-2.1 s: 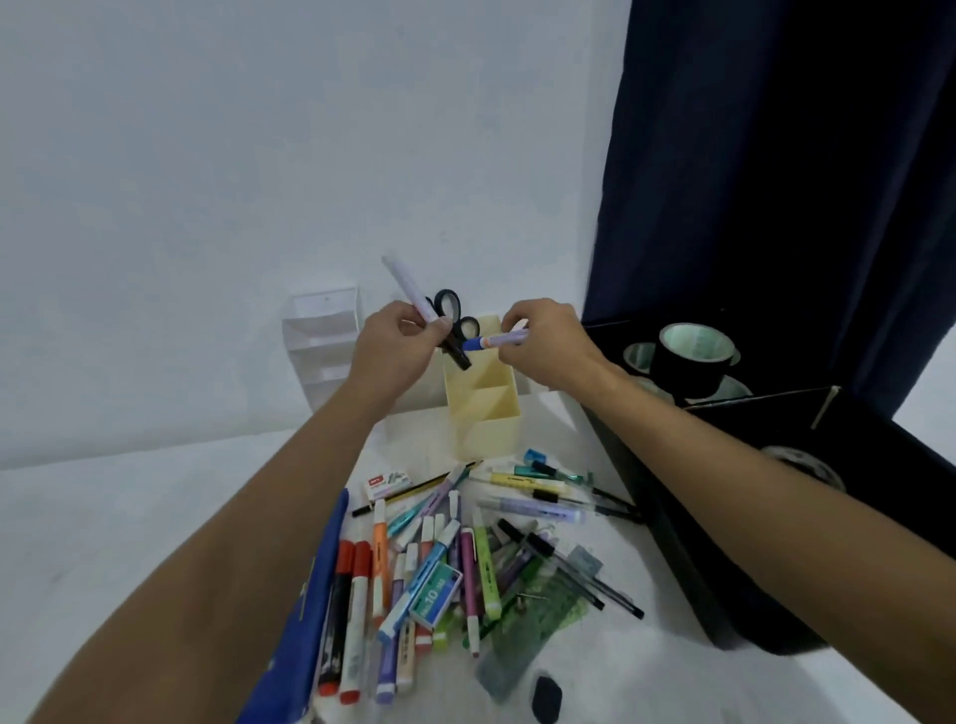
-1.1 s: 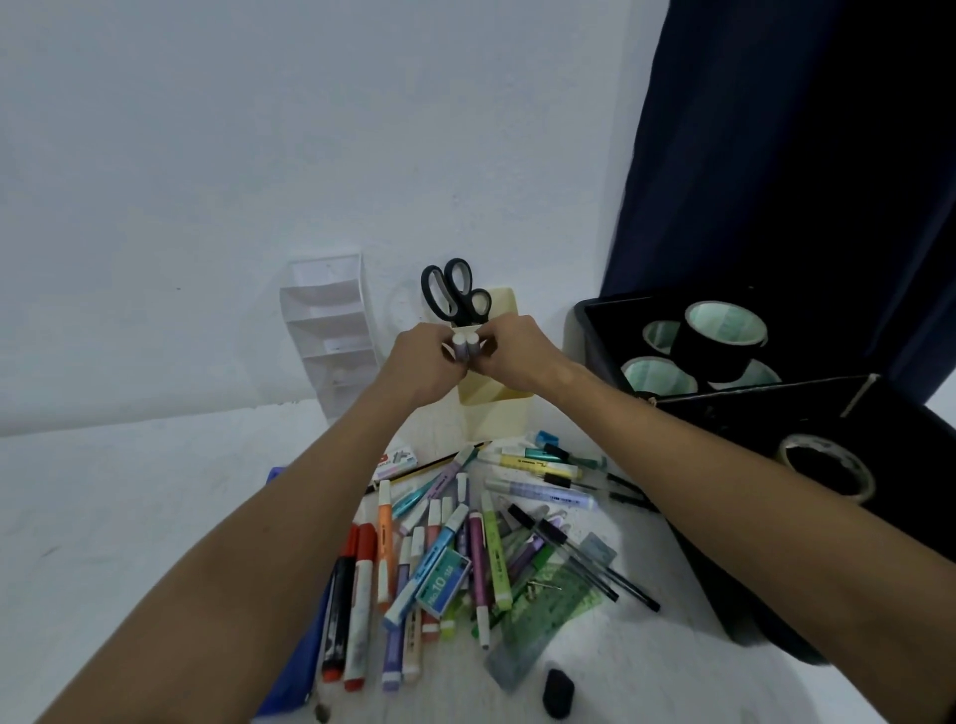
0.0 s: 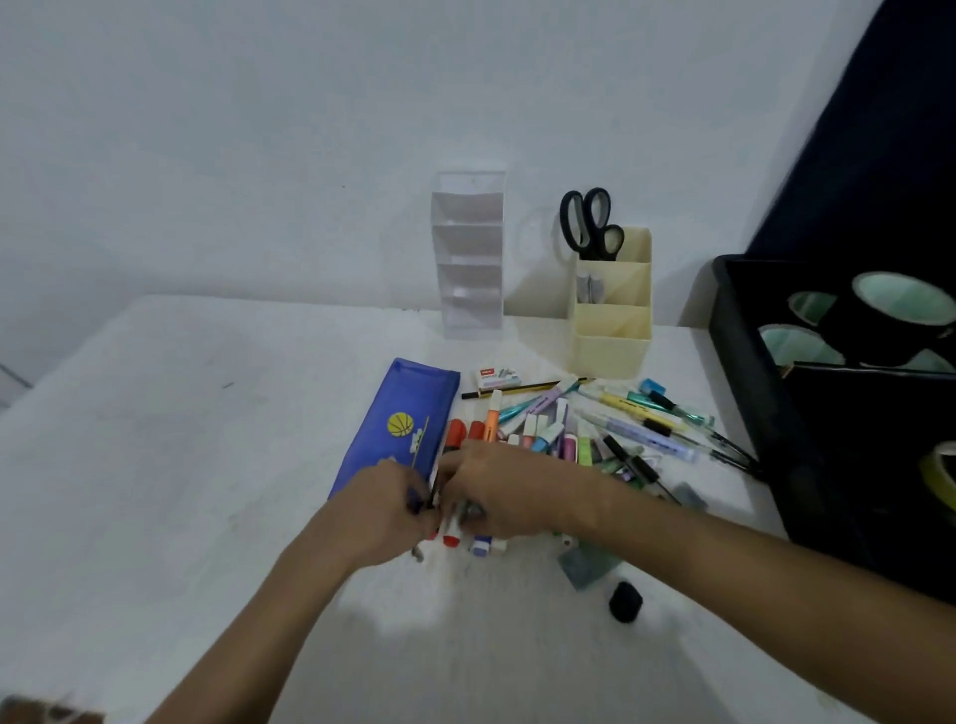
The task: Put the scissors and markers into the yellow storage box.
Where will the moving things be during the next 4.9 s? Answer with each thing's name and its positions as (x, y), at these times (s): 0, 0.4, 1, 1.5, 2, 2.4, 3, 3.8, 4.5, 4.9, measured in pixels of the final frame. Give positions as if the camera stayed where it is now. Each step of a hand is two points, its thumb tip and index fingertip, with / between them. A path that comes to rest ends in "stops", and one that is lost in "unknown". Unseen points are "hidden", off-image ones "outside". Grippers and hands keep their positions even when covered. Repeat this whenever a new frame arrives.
black marker with red cap: (441, 466) (444, 453) (602, 217) (617, 269) (616, 280) stops
white marker with red cap: (457, 508) (460, 475) (656, 214) (645, 262) (640, 277) (628, 287) stops
black-capped ballpoint pen: (633, 466) (633, 466) (633, 466) (633, 466) (633, 466) (633, 466) (633, 466) (655, 412) (599, 228) (586, 297)
black-capped ballpoint pen: (659, 484) (659, 484) (659, 484) (659, 484) (659, 484) (659, 484) (659, 484) (698, 425) (663, 271) (617, 312)
left hand: (438, 511)/(432, 522) (426, 490)/(395, 511) (593, 190)/(590, 197) (618, 247)/(609, 258) (621, 281)/(623, 269) (601, 285)/(608, 279) (617, 431)/(638, 417) (604, 400)/(637, 392) (615, 259)/(603, 243) (592, 302)/(589, 291)
right hand: (460, 518)/(434, 506) (464, 489)/(433, 484) (674, 202)/(671, 172) (657, 250)/(648, 240) (640, 283)/(636, 272) (629, 293)/(626, 282) (682, 474)/(684, 461) (696, 433)/(691, 434) (650, 264)/(650, 265) (612, 303)/(612, 301)

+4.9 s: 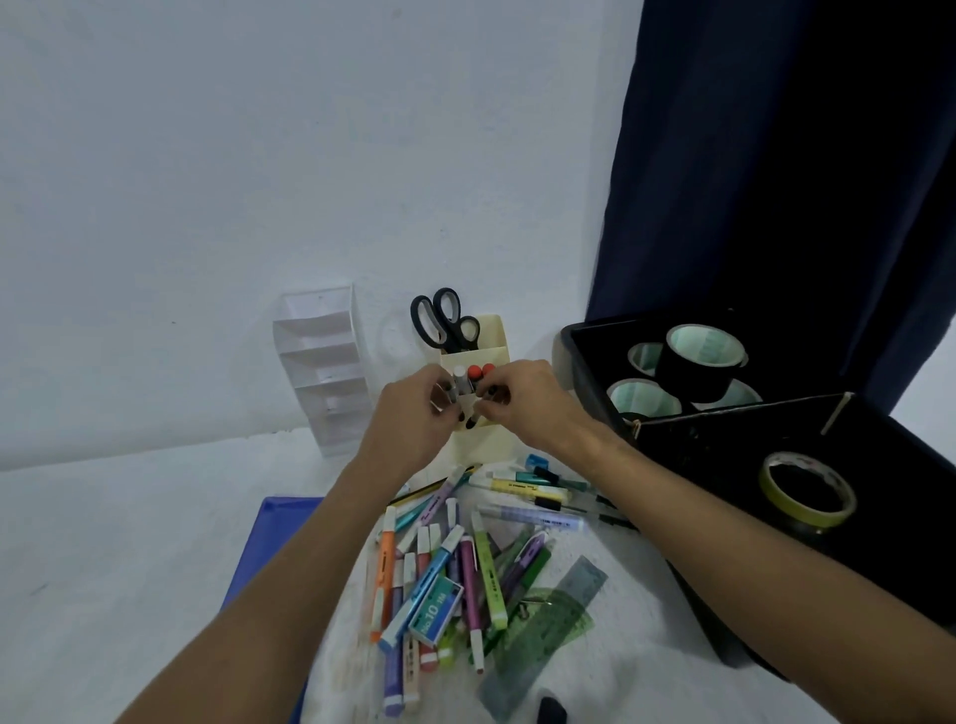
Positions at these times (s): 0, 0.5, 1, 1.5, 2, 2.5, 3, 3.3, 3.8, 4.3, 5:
black-capped ballpoint pen: (450, 397) (446, 417) stops
black-capped ballpoint pen: (481, 408) (473, 413) (515, 408) (515, 408) (515, 408) (515, 408) hidden hidden hidden hidden (448, 414)
black-capped ballpoint pen: (587, 514) (587, 514) (587, 514) (587, 514) (537, 468) (499, 434) (464, 371) (466, 383) (463, 395) (450, 412) (452, 410)
black-capped ballpoint pen: (580, 490) (580, 490) (580, 490) (574, 463) (570, 441) (567, 423) (523, 406) (507, 415) (515, 410) (504, 398) (457, 420)
left hand: (457, 401)/(452, 390) (452, 424)/(457, 416) (441, 446)/(431, 422) (537, 488)/(551, 497) (546, 514)/(538, 500) (456, 457)/(455, 449) (474, 387)/(468, 390) (472, 402)/(464, 403) (479, 412)/(465, 407) (473, 419)/(458, 396) (424, 436)/(421, 393)
right hand: (474, 401)/(476, 397) (466, 422)/(464, 409) (516, 425)/(495, 400) (596, 488)/(588, 476) (589, 492)/(587, 481) (562, 427)/(559, 422) (525, 403)/(525, 392) (516, 414)/(517, 411) (524, 412)/(513, 399) (502, 410)/(497, 394) (474, 443)/(464, 429)

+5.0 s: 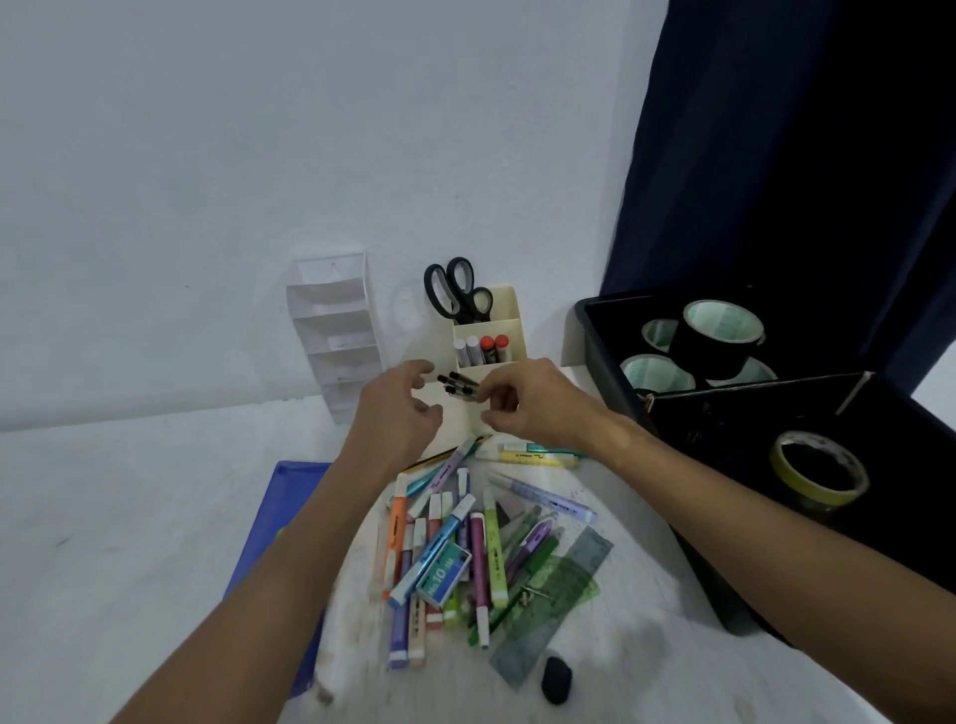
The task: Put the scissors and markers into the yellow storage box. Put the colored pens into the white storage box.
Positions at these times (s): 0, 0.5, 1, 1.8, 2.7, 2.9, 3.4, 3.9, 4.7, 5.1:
orange highlighter pen: (394, 536) (394, 536) (394, 522) (270, 288) (290, 311) stops
lavender highlighter pen: (445, 472) (445, 472) (421, 505) (313, 259) (305, 309) stops
blue highlighter pen: (433, 549) (433, 549) (433, 549) (433, 549) (433, 549) (433, 549) (433, 549) (433, 549) (392, 467) (290, 298)
light green highlighter pen: (494, 549) (494, 549) (494, 549) (494, 549) (494, 549) (494, 549) (494, 549) (494, 549) (474, 456) (382, 285)
left hand: (436, 405)/(433, 362) (392, 541)/(368, 554) (385, 554)/(374, 578) (255, 284)/(248, 280) (307, 303)/(287, 327) (309, 296)/(300, 320) (316, 358)/(299, 290) (397, 558)/(396, 526) (376, 461)/(375, 459) (288, 303)/(278, 282)
right hand: (486, 412)/(476, 399) (437, 481)/(421, 470) (433, 498)/(424, 492) (334, 251)/(325, 249) (309, 306)/(302, 304) (316, 308)/(306, 304) (353, 361)/(332, 328) (480, 565)/(516, 566) (513, 444)/(493, 445) (384, 273)/(399, 292)

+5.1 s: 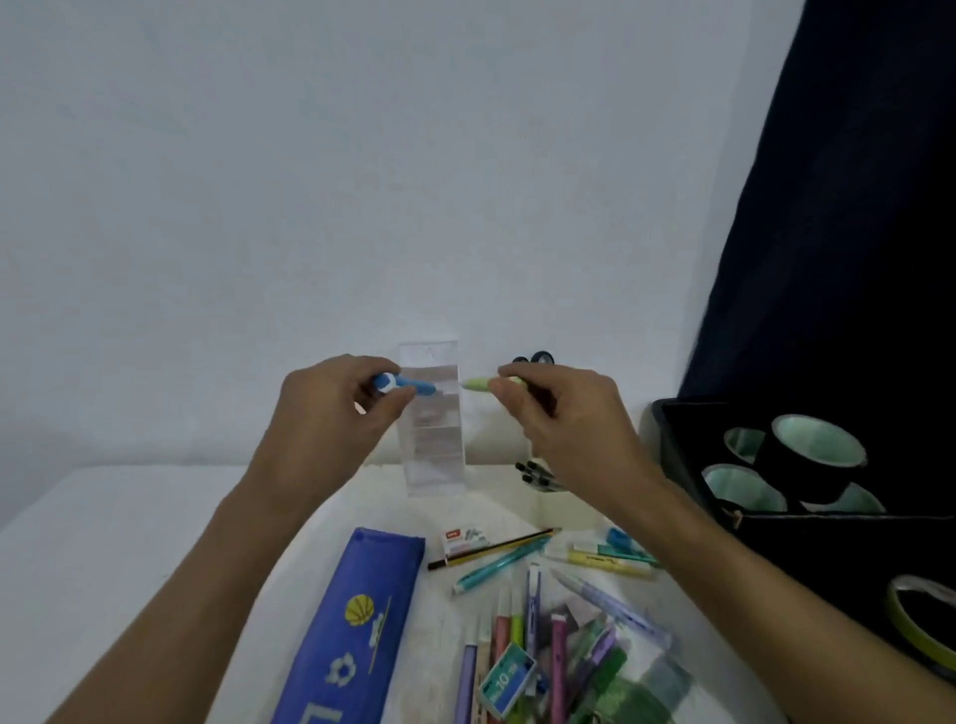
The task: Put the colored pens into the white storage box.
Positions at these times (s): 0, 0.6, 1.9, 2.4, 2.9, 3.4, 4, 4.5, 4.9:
light green highlighter pen: (490, 384) (442, 382) (435, 387) stops
pale peach highlighter pen: (481, 675) (481, 675) (481, 675) (481, 675) (481, 675) (463, 632) (421, 508) (389, 416) (391, 425)
magenta highlighter pen: (559, 667) (559, 667) (559, 667) (559, 667) (559, 667) (570, 604) (436, 424) (435, 408) (422, 419)
left hand: (405, 390)/(399, 371) (423, 379)/(403, 395) (413, 386)/(412, 387) (464, 555)/(459, 543) (503, 618)/(476, 603) (476, 545)/(474, 543) (400, 447)/(383, 443) (407, 404)/(392, 410) (397, 424)/(397, 412)
right hand: (495, 375)/(501, 389) (426, 378)/(414, 383) (456, 400)/(423, 372) (488, 556)/(478, 544) (543, 630)/(570, 619) (555, 545)/(527, 539) (435, 416)/(427, 393) (439, 413)/(430, 391) (424, 422)/(412, 403)

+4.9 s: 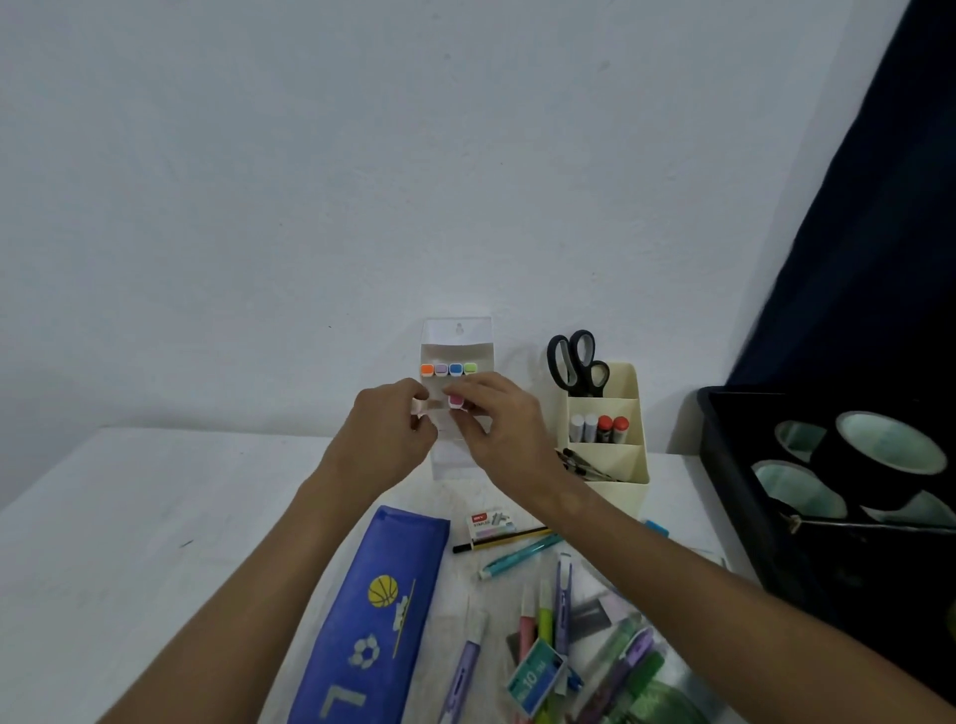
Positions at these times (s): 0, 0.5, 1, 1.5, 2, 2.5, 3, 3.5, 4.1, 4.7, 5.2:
violet highlighter pen: (463, 675) (463, 675) (463, 675) (463, 675) (457, 700) (449, 632) (474, 517) (450, 491) (451, 410) (457, 406) (461, 405)
coral pink highlighter pen: (526, 648) (526, 648) (526, 648) (526, 648) (526, 648) (525, 606) (556, 528) (518, 512) (508, 419) (484, 416) (474, 404)
left hand: (428, 404)/(427, 391) (432, 401)/(431, 407) (435, 399)/(431, 397) (450, 505)/(448, 472) outside/(439, 698) (440, 655)/(424, 685) (470, 549)/(493, 527) (460, 492)/(463, 485) (460, 416)/(461, 399) (462, 402)/(470, 381) (458, 399)/(459, 396)
right hand: (457, 404)/(446, 383) (445, 411)/(431, 394) (452, 405)/(443, 396) (507, 533)/(489, 513) (518, 625)/(509, 571) (522, 567)/(514, 549) (554, 479)/(538, 466) (509, 492)/(517, 463) (504, 415)/(509, 417) (477, 414)/(468, 406) (473, 400)/(474, 401)

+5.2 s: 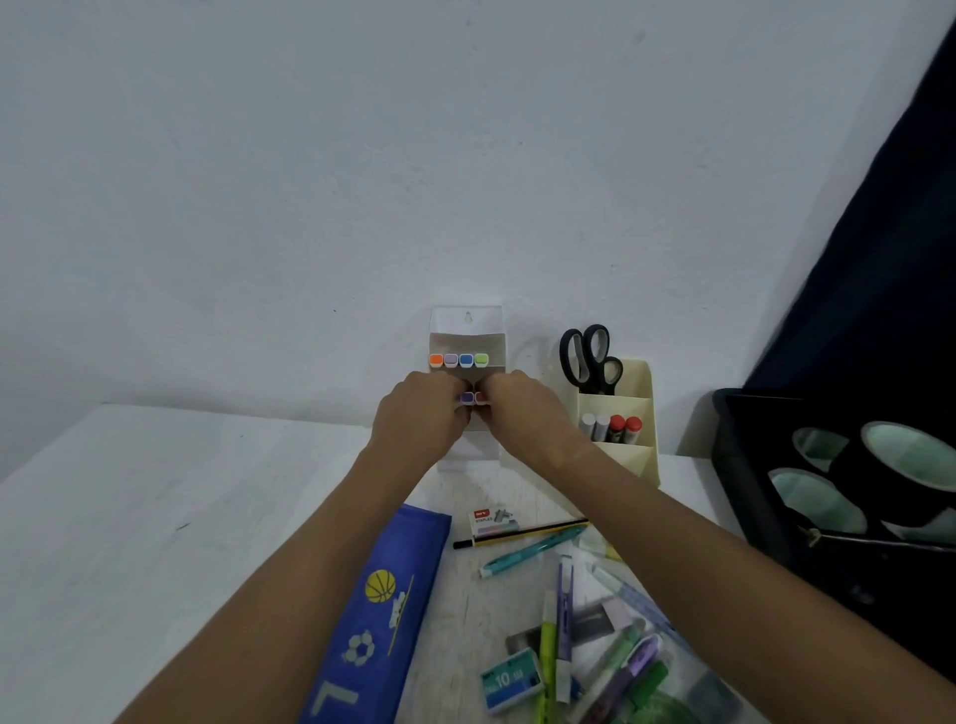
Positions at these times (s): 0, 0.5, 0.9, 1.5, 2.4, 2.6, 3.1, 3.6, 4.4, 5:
neon yellow-green highlighter pen: (547, 660) (547, 660) (547, 660) (538, 679) (436, 434) stops
dark purple highlighter pen: (565, 625) (565, 625) (565, 625) (562, 624) (499, 446) (475, 441) (456, 433) stops
left hand: (464, 391)/(465, 388) (460, 391)/(459, 391) (481, 487)/(478, 461) (571, 618)/(536, 629) (435, 444)/(424, 433) (439, 438)/(431, 427) (444, 430)/(446, 421) (442, 422)/(445, 415) (472, 489)/(473, 450) (554, 616)/(551, 593)
right hand: (481, 393)/(481, 393) (480, 396)/(483, 398) (511, 488)/(499, 469) (559, 575)/(571, 571) (491, 451)/(488, 433) (472, 445)/(466, 427) (453, 437)/(447, 425) (449, 432)/(447, 417) (504, 507)/(492, 483) (690, 678)/(674, 659)

